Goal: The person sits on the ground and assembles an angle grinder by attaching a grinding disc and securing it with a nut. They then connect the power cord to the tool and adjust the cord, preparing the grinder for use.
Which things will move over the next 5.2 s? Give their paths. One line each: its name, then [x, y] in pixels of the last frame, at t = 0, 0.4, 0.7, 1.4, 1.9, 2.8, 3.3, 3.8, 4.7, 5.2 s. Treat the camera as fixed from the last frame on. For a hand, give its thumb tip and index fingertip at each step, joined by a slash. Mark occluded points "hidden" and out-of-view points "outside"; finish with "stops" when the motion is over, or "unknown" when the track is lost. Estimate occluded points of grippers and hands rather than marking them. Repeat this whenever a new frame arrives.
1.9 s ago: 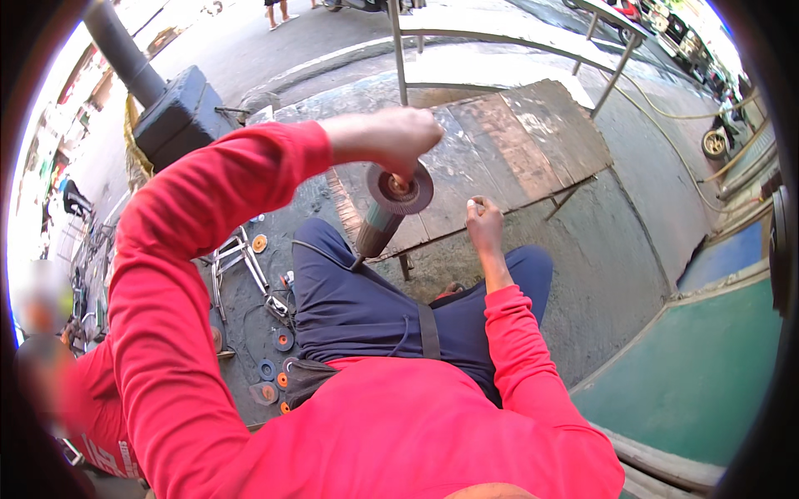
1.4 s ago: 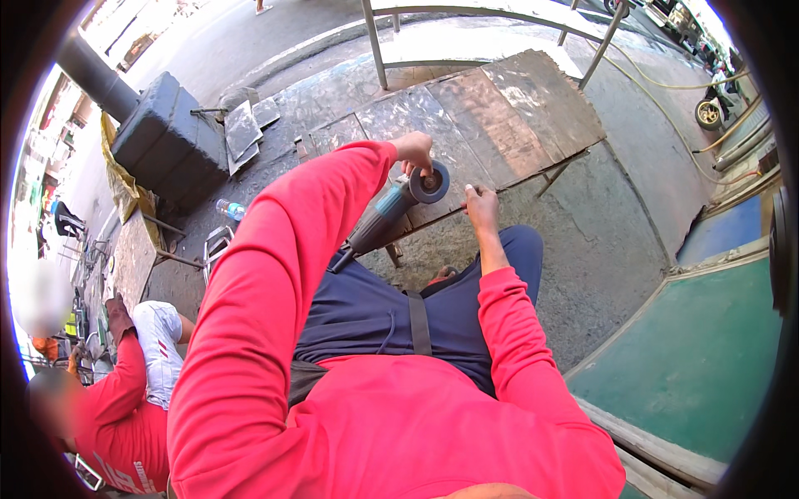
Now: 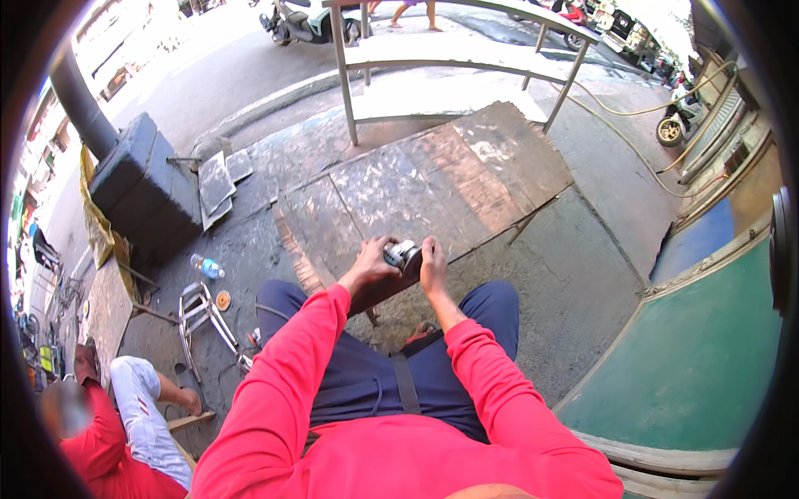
teal angle grinder with long grey handle: [378, 282] [379, 285] [378, 283] [372, 279] [366, 277] [370, 274] [372, 277] [372, 279] [363, 278] [368, 271]
left hand: [398, 275]/[397, 242] [399, 275]/[397, 244] [401, 255]/[397, 244] [394, 243]/[395, 244] [375, 214]/[384, 234] [353, 212]/[364, 233] [352, 335]/[335, 323] [353, 340]/[343, 331] [356, 328]/[339, 322] [356, 322]/[338, 313]
right hand: [428, 240]/[429, 237] [431, 240]/[430, 238] [427, 242]/[428, 244] [390, 244]/[404, 229] [379, 241]/[390, 210] [371, 224]/[393, 214] [373, 226]/[395, 213] [367, 229]/[389, 214] [356, 246]/[364, 224] [377, 215]/[398, 203]

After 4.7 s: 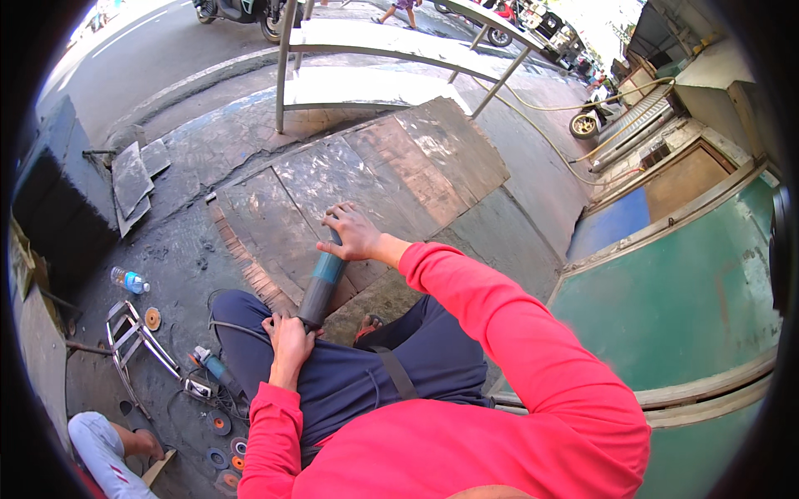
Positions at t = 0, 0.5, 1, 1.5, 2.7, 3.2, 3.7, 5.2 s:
right hand: [318, 247]/[321, 222] [333, 211]/[350, 198] [307, 224]/[308, 209] [305, 208]/[308, 214] [350, 205]/[351, 206] [349, 205]/[345, 205] [352, 204]/[350, 197] [352, 202]/[353, 186]

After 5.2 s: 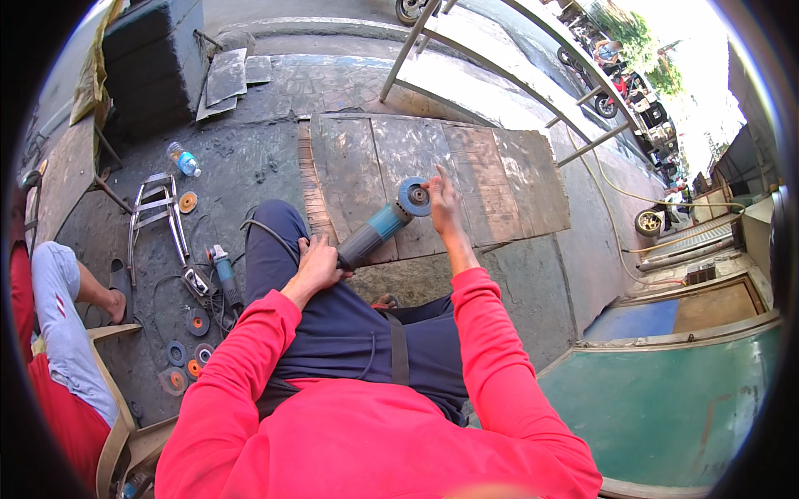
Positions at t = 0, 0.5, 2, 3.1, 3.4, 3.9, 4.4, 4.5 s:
blue flap disc: [417, 196] [415, 197] [413, 177] [390, 167] stops
small metal lock nut: [419, 196] [418, 199] [437, 208] [418, 198] stops
left hand: [348, 279]/[329, 259] [347, 278]/[328, 259] [397, 170]/[393, 185] [375, 163]/[372, 174] stops
right hand: [432, 176]/[437, 166] [419, 199]/[426, 189] [440, 204]/[436, 201] [418, 201]/[422, 188] [419, 201]/[423, 189] [413, 195]/[428, 193] [418, 200]/[430, 198] [420, 202]/[430, 201]

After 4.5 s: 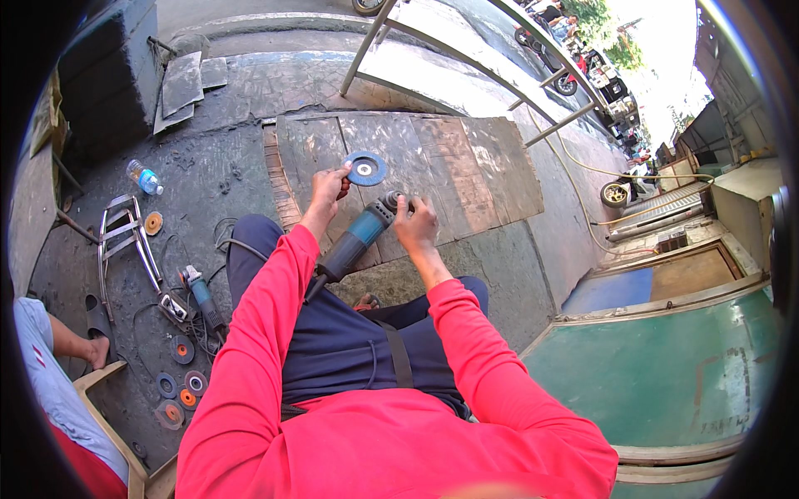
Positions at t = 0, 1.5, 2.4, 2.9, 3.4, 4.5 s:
blue flap disc: [365, 168] [370, 173] [440, 225] stops
left hand: [349, 163]/[345, 176] [357, 167]/[355, 179] [412, 197]/[393, 191] [394, 194]/[384, 189] [393, 192]/[387, 184] [383, 205]/[383, 199]
right hand: [398, 201]/[408, 199] [411, 201]/[410, 206] [454, 217]/[443, 214] stops

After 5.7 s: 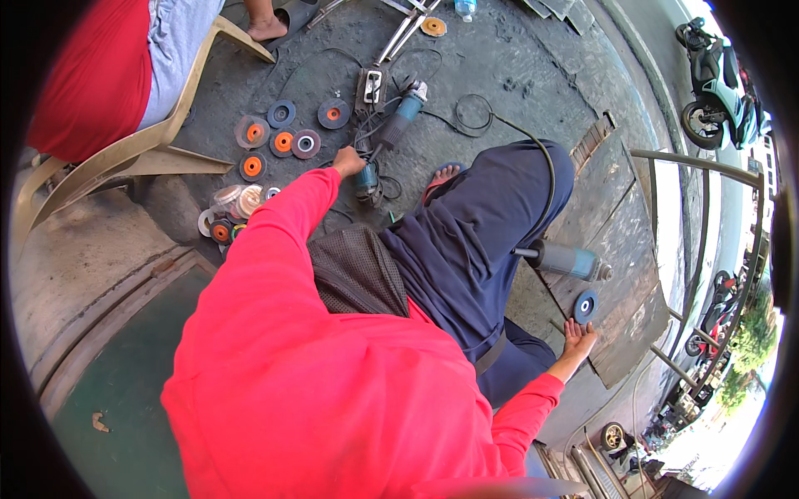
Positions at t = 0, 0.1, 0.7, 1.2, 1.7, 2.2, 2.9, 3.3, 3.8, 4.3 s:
teal angle grinder with grey disc: [402, 116] [402, 116] [406, 110] [411, 108] [322, 200] [285, 182] [290, 180] stops
teal grinder wrapped in its cord: [366, 178] [366, 178] [366, 178] [366, 178] [366, 178] [366, 178] [366, 178] [357, 159] [358, 169] [366, 141]
left hand: [363, 163]/[355, 166] [367, 155]/[360, 154] [407, 142]/[384, 127] [412, 141]/[406, 141] [293, 239]/[283, 222] [288, 217]/[275, 221] [306, 218]/[283, 215] [371, 184]/[347, 186] [360, 191]/[344, 188] [345, 149]/[333, 145]
right hand: [592, 322]/[582, 318] [590, 327]/[580, 325] [581, 350]/[574, 350] [589, 346]/[583, 346] [589, 325]/[584, 324] [578, 336]/[573, 336] [599, 353]/[597, 356] [602, 351]/[599, 355] [584, 366]/[579, 370] [577, 342]/[572, 346]

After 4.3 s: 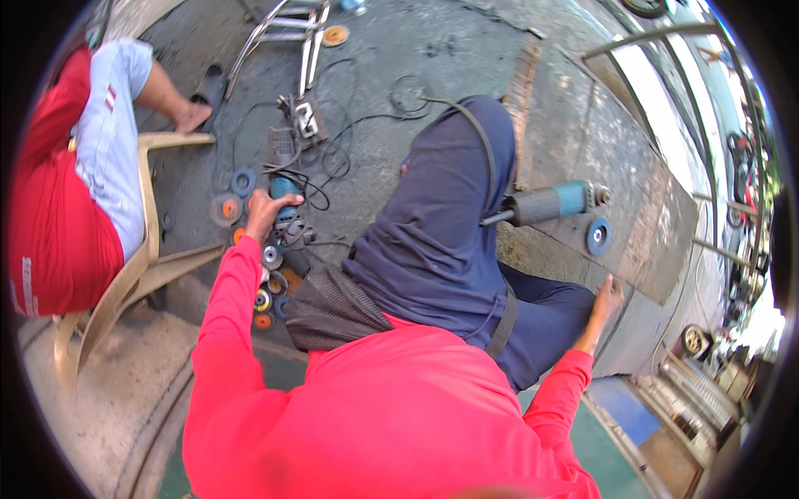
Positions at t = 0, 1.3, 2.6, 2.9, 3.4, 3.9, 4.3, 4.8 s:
teal grinder wrapped in its cord: [285, 195] [629, 178] [594, 158] stops
black grinder power cord: [467, 114] [467, 114] [461, 94] [443, 58] [688, 78] [399, 37] [687, 239] [713, 264]
left hand: [297, 195]/[288, 194] [580, 183]/[566, 155] [431, 101]/[422, 92] outside [630, 23]/outside [459, 38]/[463, 32] [631, 144]/[626, 123] [415, 55]/[418, 37]
right hand: [609, 274]/[607, 278] [598, 271]/[592, 274] [599, 268]/[600, 274] [597, 269]/[597, 275] [599, 269]/[595, 274] [605, 269]/[603, 273] [590, 168]/[587, 135] [739, 320]/[735, 284]

